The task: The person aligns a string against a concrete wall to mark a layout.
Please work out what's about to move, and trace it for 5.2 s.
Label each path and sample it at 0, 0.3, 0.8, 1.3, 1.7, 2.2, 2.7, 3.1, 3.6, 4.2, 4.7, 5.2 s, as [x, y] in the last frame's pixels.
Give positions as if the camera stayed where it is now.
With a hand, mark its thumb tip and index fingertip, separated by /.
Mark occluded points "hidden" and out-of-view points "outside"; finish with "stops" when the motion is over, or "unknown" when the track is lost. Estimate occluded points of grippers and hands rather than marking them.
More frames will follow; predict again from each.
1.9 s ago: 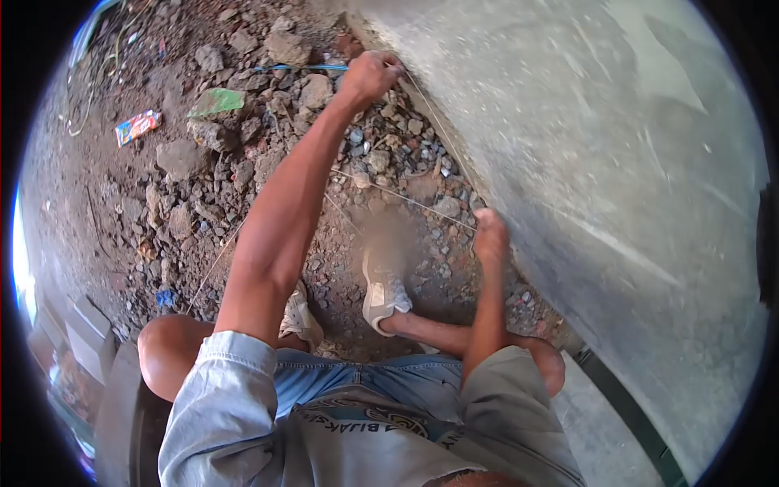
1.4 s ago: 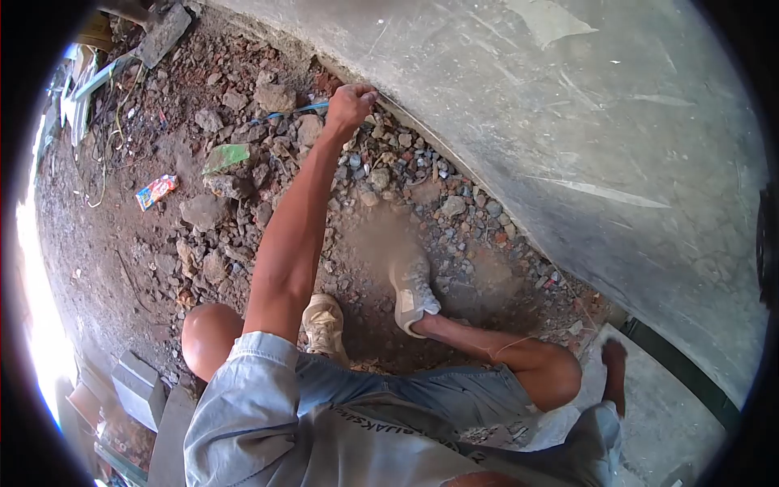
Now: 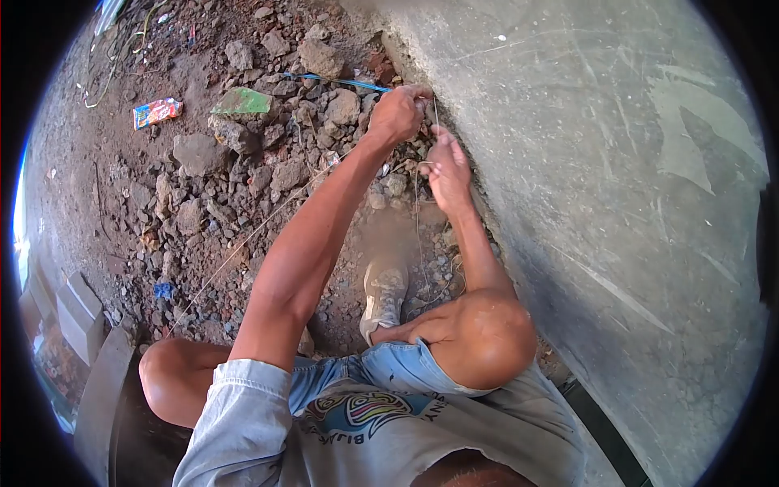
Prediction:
thin white string: [436, 116] [433, 112] [444, 115] [446, 114] [443, 115] [422, 206] [418, 219] [422, 229] [426, 127] [417, 108] [409, 111] [408, 111]
left hand: [424, 103]/[426, 96] [424, 102]/[426, 94] [416, 105]/[420, 99] [431, 101]/[427, 97] [433, 102]/[427, 97] [430, 101]/[428, 97] [427, 95]/[430, 100] [432, 104]/[428, 97] [419, 97]/[423, 96] [410, 108]/[416, 108] [403, 112]/[414, 116] [403, 113]/[408, 118]
right hand: [445, 138]/[430, 132] [439, 134]/[435, 117] [453, 140]/[445, 128] [452, 139]/[448, 123] [444, 136]/[437, 116] [409, 106]/[411, 86] [388, 106]/[391, 81] [384, 109]/[386, 90] [436, 175]/[431, 161] [419, 116]/[421, 103] [436, 109]/[419, 102] [423, 108]/[416, 111]

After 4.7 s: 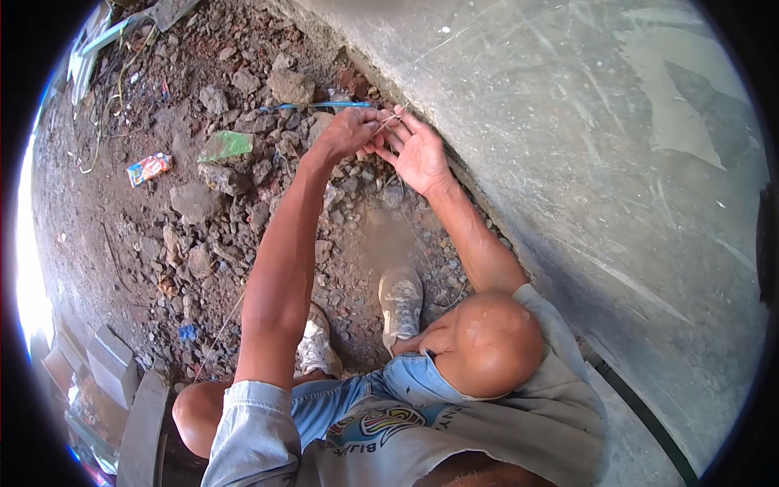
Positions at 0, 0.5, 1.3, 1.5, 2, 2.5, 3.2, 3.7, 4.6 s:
thin white string: [386, 123] [385, 123] [421, 151] [440, 171] [456, 181] [452, 184] [399, 113] [416, 140] [411, 138]
left hand: [380, 125]/[393, 126] [380, 127]/[387, 129] [397, 133]/[394, 113] [396, 120]/[394, 103] [396, 116]/[399, 103] [397, 116]/[401, 102] [392, 123]/[402, 103] [397, 113]/[400, 102] [391, 109]/[390, 113]
right hand: [411, 115]/[394, 112] [399, 117]/[394, 120] [425, 185]/[427, 191] [463, 251]/[468, 252] [530, 401]/[538, 401] [504, 324]/[514, 308] [386, 119]/[385, 116] [433, 154]/[425, 156] [428, 152]/[423, 155]

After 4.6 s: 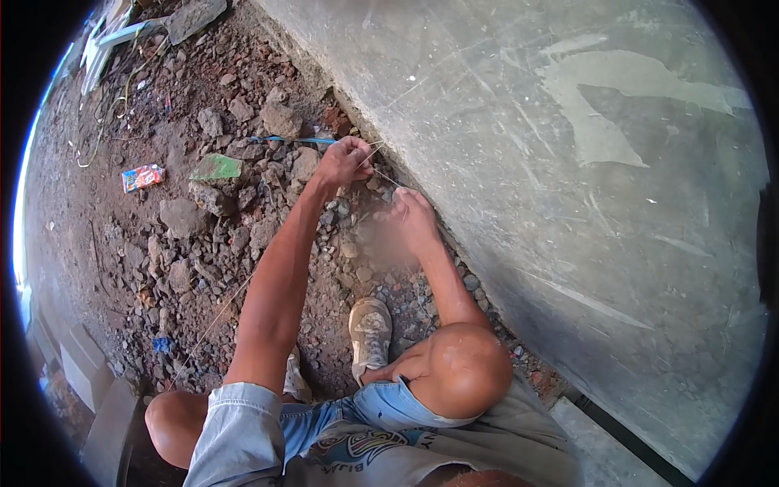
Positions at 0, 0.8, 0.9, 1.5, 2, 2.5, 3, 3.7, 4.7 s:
thin white string: [385, 177] [358, 166] [361, 166] [304, 218] [307, 215] [309, 215] [306, 217] [397, 270] [385, 167]
left hand: [369, 149]/[367, 152] [363, 174]/[366, 181] [362, 171]/[363, 178] [375, 151]/[374, 145] [379, 149]/[374, 148] [380, 149]/[375, 145] [376, 150]/[373, 147] [380, 146]/[376, 143] [374, 144]/[375, 141]
right hand: [400, 190]/[395, 193] [374, 156]/[368, 153] [376, 156]/[372, 154] [391, 160]/[381, 162] [394, 159]/[387, 155] [390, 160]/[380, 153] [379, 166]/[380, 146] [355, 175]/[363, 153] [393, 196]/[388, 185]

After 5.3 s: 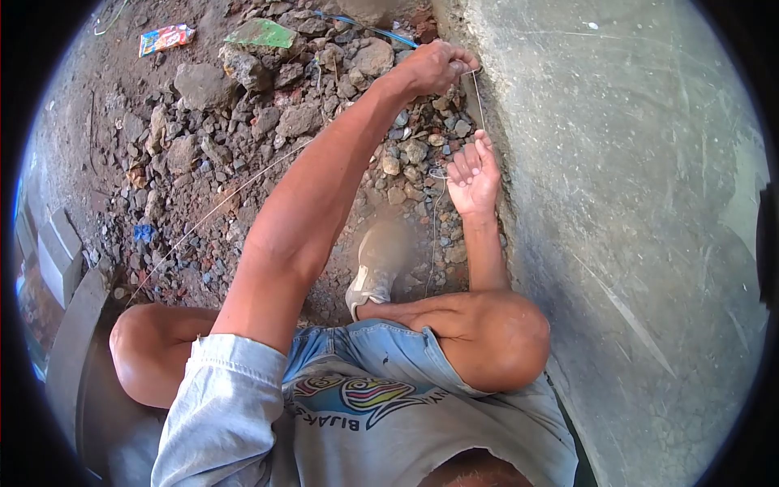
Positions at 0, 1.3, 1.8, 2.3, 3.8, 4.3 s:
thin white string: [478, 102] [490, 105] [493, 112] [492, 111] [486, 109] [476, 103]
right hand: [481, 142]/[478, 134] [500, 143]/[503, 138] [498, 160]/[500, 154] [495, 164]/[490, 154] [491, 153]/[488, 143] [475, 151]/[468, 136]

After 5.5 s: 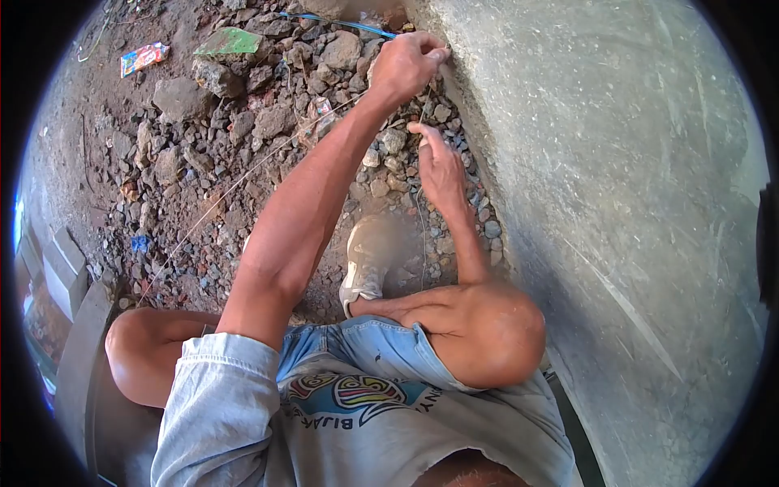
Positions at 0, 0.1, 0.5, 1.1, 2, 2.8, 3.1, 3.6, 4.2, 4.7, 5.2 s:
thin white string: [426, 103] [426, 100] [435, 94] [471, 94] [464, 95] [465, 93] [463, 92] [470, 90] [466, 92] [469, 123] [502, 140]
left hand: [446, 55]/[439, 52] [446, 52]/[440, 51] [441, 46]/[442, 56] [449, 51]/[445, 52] [450, 56]/[440, 55] [445, 51]/[438, 50] [446, 50]/[439, 49] [445, 51]/[440, 48] [441, 48]/[438, 45] [311, 52]/[317, 32] [131, 75]/[145, 50]
right hand: [426, 141]/[419, 127] [424, 141]/[416, 125] [430, 142]/[421, 127] [477, 140]/[480, 137] [474, 142]/[474, 138] [475, 144]/[476, 139] [470, 143]/[470, 137] [478, 148]/[475, 136] [467, 145]/[464, 140] [474, 251]/[470, 245] [529, 353]/[528, 358]

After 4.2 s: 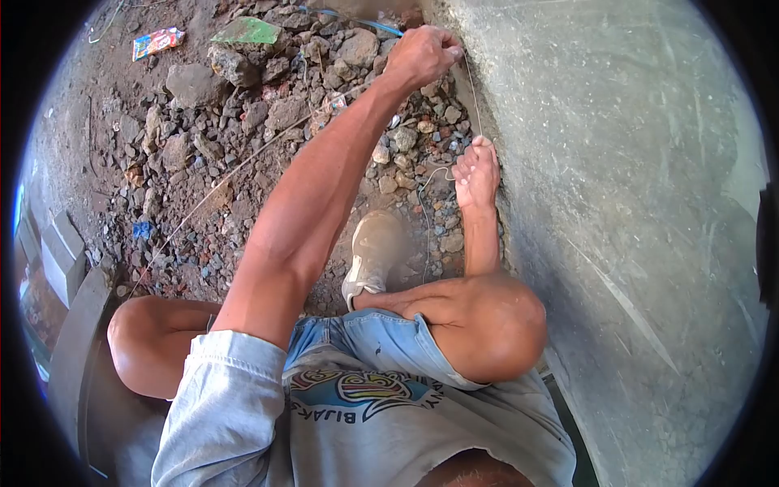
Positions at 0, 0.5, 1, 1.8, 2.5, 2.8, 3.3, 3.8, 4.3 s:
thin white string: [473, 95] [474, 125] [505, 144] [468, 144] [208, 199] stops
left hand: [458, 52]/[455, 50] [336, 47]/[340, 28] [152, 53]/[166, 31] [208, 143]/[223, 103] [84, 312]/[86, 292] [149, 321]/[154, 311] [148, 300]/[141, 296] [137, 281]/[123, 277] [148, 299]/[136, 303]
right hand: [476, 146]/[474, 142] [477, 251]/[473, 245] [525, 354]/[524, 358] [459, 296]/[468, 275] [235, 203]/[203, 154] [172, 217]/[143, 189] [296, 170]/[277, 149] [393, 147]/[379, 122] [396, 141]/[384, 116]

